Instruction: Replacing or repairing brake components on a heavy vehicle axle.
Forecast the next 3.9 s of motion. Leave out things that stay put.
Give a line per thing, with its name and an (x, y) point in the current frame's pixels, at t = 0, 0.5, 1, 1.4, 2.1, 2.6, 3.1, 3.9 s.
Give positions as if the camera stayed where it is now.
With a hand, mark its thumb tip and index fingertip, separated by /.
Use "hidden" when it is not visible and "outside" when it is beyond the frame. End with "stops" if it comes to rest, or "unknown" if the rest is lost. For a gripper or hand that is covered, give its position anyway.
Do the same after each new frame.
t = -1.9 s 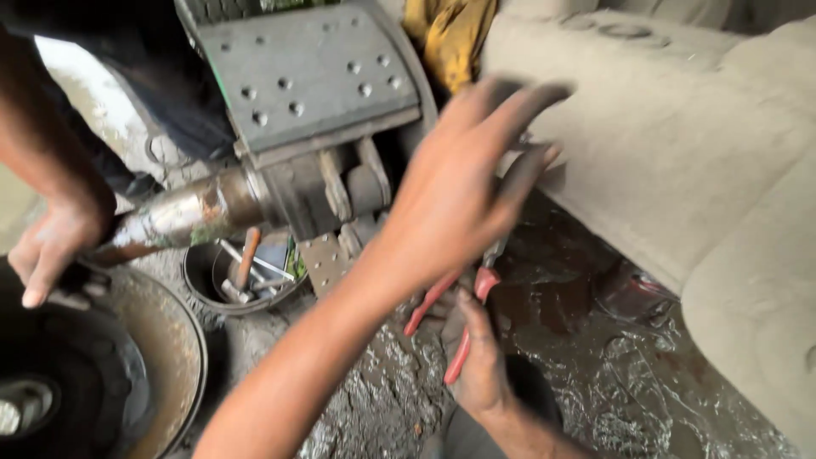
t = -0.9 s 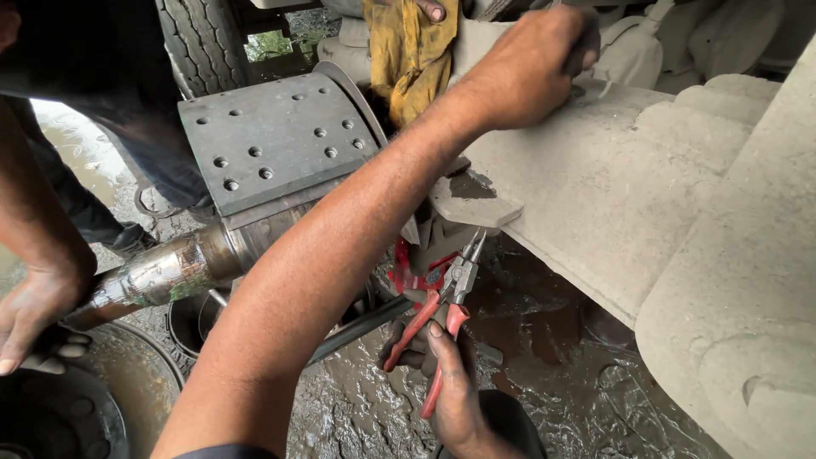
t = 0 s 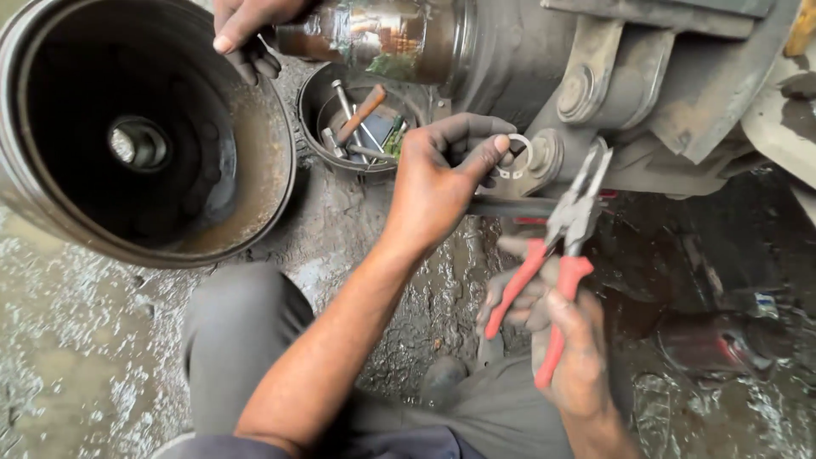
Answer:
red-handled circlip pliers: (561, 249) (508, 263) (526, 268) (521, 263) (477, 293) (479, 282) (489, 295) (486, 294)
thin metal circlip: (514, 156) (510, 157) (509, 162) (512, 161) (516, 193) (545, 219) (560, 224) (559, 223)
left hand: (508, 139)/(513, 131) (505, 148)/(506, 142) (505, 154)/(507, 148) (501, 153)/(503, 147) (510, 183)/(514, 178) (538, 213)/(545, 202) (550, 219)/(557, 209) (552, 218)/(560, 207)
right hand: (564, 295)/(516, 242) (509, 303)/(484, 273) (513, 303)/(508, 281) (535, 298)/(493, 277) (444, 313)/(452, 303) (442, 292)/(450, 284) (448, 307)/(458, 301) (452, 302)/(462, 297)

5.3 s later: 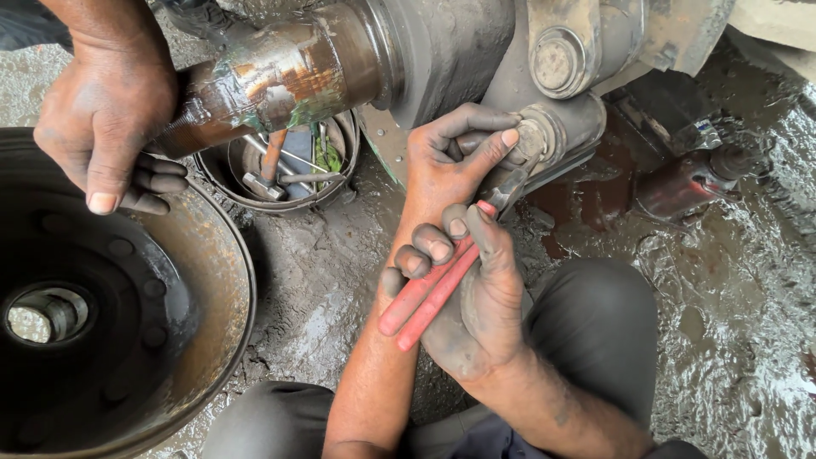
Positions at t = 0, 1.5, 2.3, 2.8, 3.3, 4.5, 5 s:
red-handled circlip pliers: (474, 227) (472, 228) (472, 223) (476, 218) (496, 207) (462, 257) (528, 229)
thin metal circlip: (528, 140) (540, 135) (541, 134) (548, 133) (553, 126) (549, 127) (498, 128)
left hand: (512, 134)/(515, 122) (519, 132)/(522, 119) (517, 135)/(523, 109) (527, 142)/(526, 118) (530, 136)/(525, 117) (536, 156)/(539, 110) (527, 190)/(481, 239)
right hand: (485, 211)/(462, 235) (457, 206)/(449, 232) (459, 209)/(460, 242) (465, 194)/(458, 227) (470, 194)/(474, 249) (435, 265)/(435, 279) (505, 271)/(502, 257)

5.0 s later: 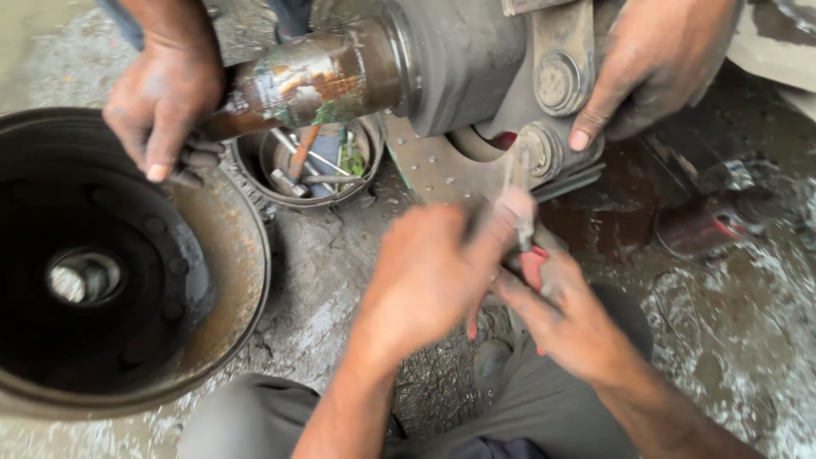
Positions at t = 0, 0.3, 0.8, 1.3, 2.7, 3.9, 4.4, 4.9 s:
red-handled circlip pliers: (523, 242) (489, 226) (480, 245) (487, 220) (564, 233) (559, 249) (495, 205) (489, 203)
left hand: (519, 200)/(477, 244) (503, 208)/(468, 222) (471, 218)/(467, 201) (456, 205)/(460, 178) (498, 168)/(492, 122) (494, 156)/(478, 114) (456, 158)/(452, 126) (448, 153)/(457, 122)
right hand: (499, 281)/(499, 268) (497, 295)/(498, 233) (476, 303)/(479, 241) (465, 252)/(482, 230) (514, 257)/(521, 263) (520, 272)/(527, 277) (464, 228)/(477, 221) (458, 227)/(474, 215)

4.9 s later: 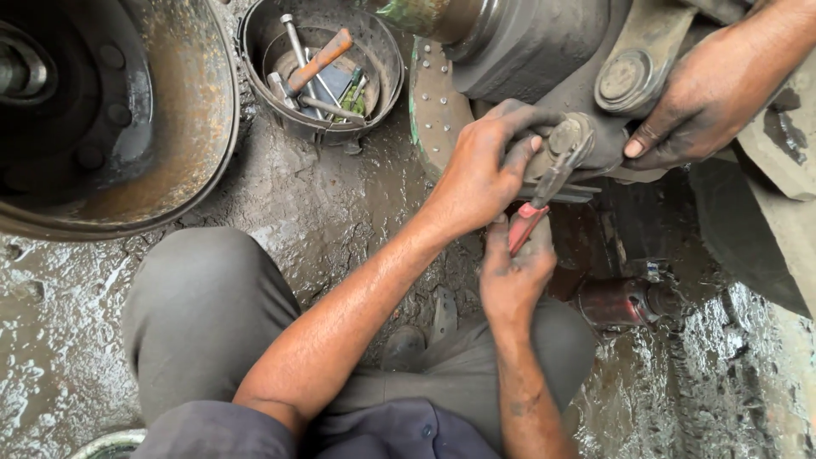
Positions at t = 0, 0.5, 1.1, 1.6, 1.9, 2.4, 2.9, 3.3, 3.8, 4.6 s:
red-handled circlip pliers: (534, 207) (543, 219) (632, 264) (647, 242) (653, 229) (636, 227) (636, 234) (669, 241) (664, 295) (656, 292)
left hand: (534, 142)/(556, 118) (534, 147)/(551, 113) (617, 199)/(591, 126) (550, 139)/(558, 116) (522, 118)/(525, 100) (528, 113)/(528, 85) (601, 187)/(577, 114) (616, 159)/(613, 105) outside outside
right hand: (495, 216)/(512, 211) (506, 233)/(518, 227) (586, 271)/(579, 266) (622, 255)/(614, 232) (630, 243)/(615, 223) (600, 250)/(583, 238) (605, 242)/(594, 232) (661, 263)/(629, 233) (637, 297)/(633, 272) (635, 295)/(622, 271)

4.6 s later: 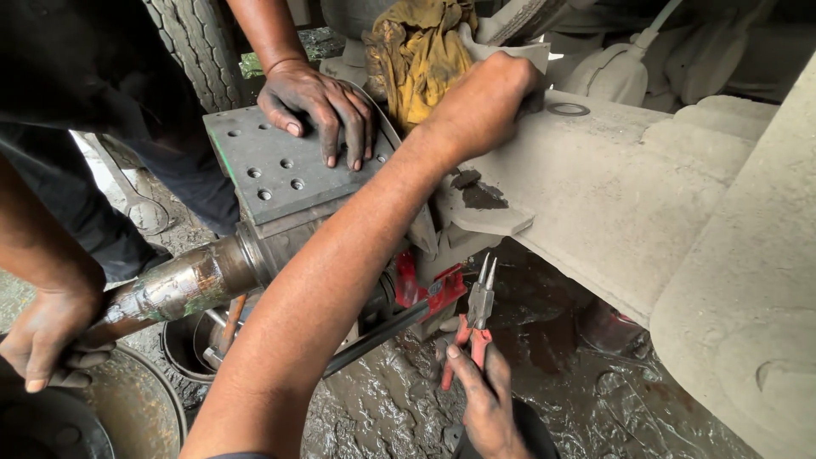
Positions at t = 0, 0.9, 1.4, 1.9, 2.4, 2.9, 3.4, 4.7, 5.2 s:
red-handled circlip pliers: (476, 325) (467, 332) (444, 323) (426, 299) (449, 246) (452, 242) (432, 245) (443, 264) (442, 299)
flat dark metal washer: (567, 110) (555, 116) (515, 160) (468, 211) (412, 272) hidden hidden hidden hidden
left hand: (508, 104)/(531, 98) (553, 111)/(563, 107) unknown
right hand: (454, 348)/(447, 328) (448, 356)/(442, 337) (444, 346)/(437, 340) (430, 321)/(411, 306) (426, 278)/(425, 262) (434, 267)/(438, 247) (418, 273)/(422, 257) (435, 294)/(428, 273) (464, 316)/(444, 318)

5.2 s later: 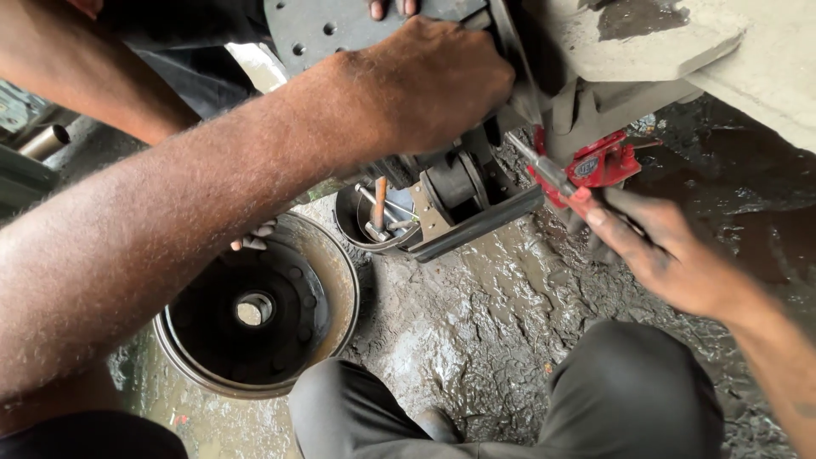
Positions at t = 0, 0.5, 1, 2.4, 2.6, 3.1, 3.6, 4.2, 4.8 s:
red-handled circlip pliers: (571, 194) (554, 161) (537, 157) (533, 162) (533, 159) (529, 159) (533, 155) (535, 152) (545, 157)
left hand: (452, 106)/(454, 110) (448, 114)/(455, 108) (434, 107)/(423, 112) (438, 111)/(432, 113) (433, 112)/(428, 116) (431, 113)/(428, 115) (423, 106)/(419, 110) (416, 129)/(389, 113) (437, 116)/(425, 108)
right hand: (598, 221)/(576, 219) (575, 190)/(559, 146) (556, 184)/(542, 134) (558, 190)/(533, 157) (558, 187)/(534, 145) (586, 182)/(532, 129) (567, 182)/(538, 133) (568, 174)/(549, 130) (576, 172)/(548, 138)

